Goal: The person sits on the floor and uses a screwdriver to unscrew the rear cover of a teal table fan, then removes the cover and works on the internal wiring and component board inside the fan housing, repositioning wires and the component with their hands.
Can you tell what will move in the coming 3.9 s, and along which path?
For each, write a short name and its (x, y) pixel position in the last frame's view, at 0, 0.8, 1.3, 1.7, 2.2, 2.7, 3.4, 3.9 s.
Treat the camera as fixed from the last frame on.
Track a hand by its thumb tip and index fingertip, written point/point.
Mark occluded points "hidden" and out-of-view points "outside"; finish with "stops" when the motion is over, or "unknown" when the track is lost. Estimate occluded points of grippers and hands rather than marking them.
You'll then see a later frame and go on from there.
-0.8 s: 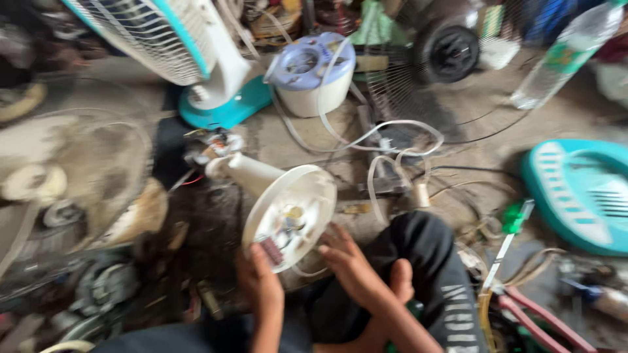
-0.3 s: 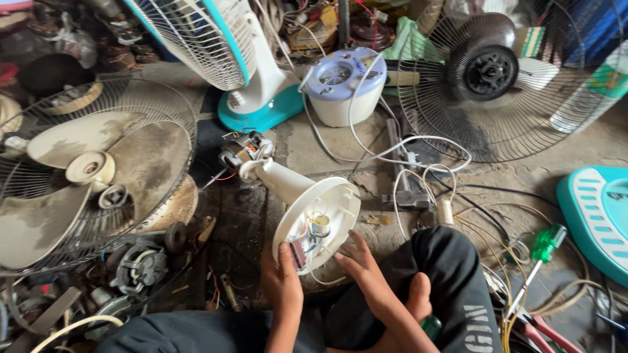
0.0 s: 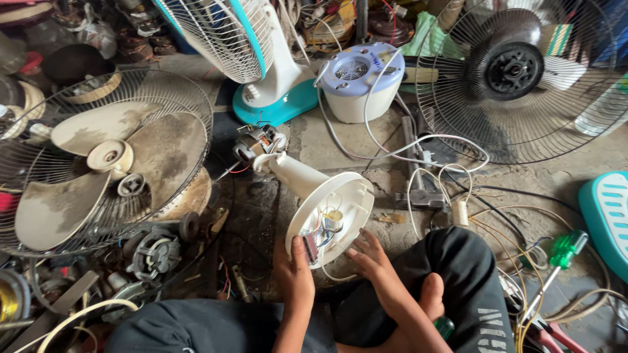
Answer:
white fan base with neck and motor: (326, 213) (321, 206) (319, 205) (316, 214) (317, 212) (301, 216) (310, 216) (311, 227)
white fan power cord: (339, 278) (339, 278) (339, 278) (340, 283) (346, 260) (337, 266) (356, 197) (364, 195)
left hand: (296, 238)/(293, 230) (285, 234)/(286, 227) (276, 238)/(284, 233) (268, 253)/(279, 244) (267, 247)/(280, 240) (246, 252)/(264, 248) (256, 256)/(273, 254) (257, 263)/(267, 259)
right hand: (355, 252)/(363, 231) (362, 253)/(368, 227) (366, 260)/(372, 226) (354, 294)/(359, 286) (362, 272)/(368, 272) (356, 279)/(358, 273) (376, 192)/(386, 179) (393, 187)/(389, 183)

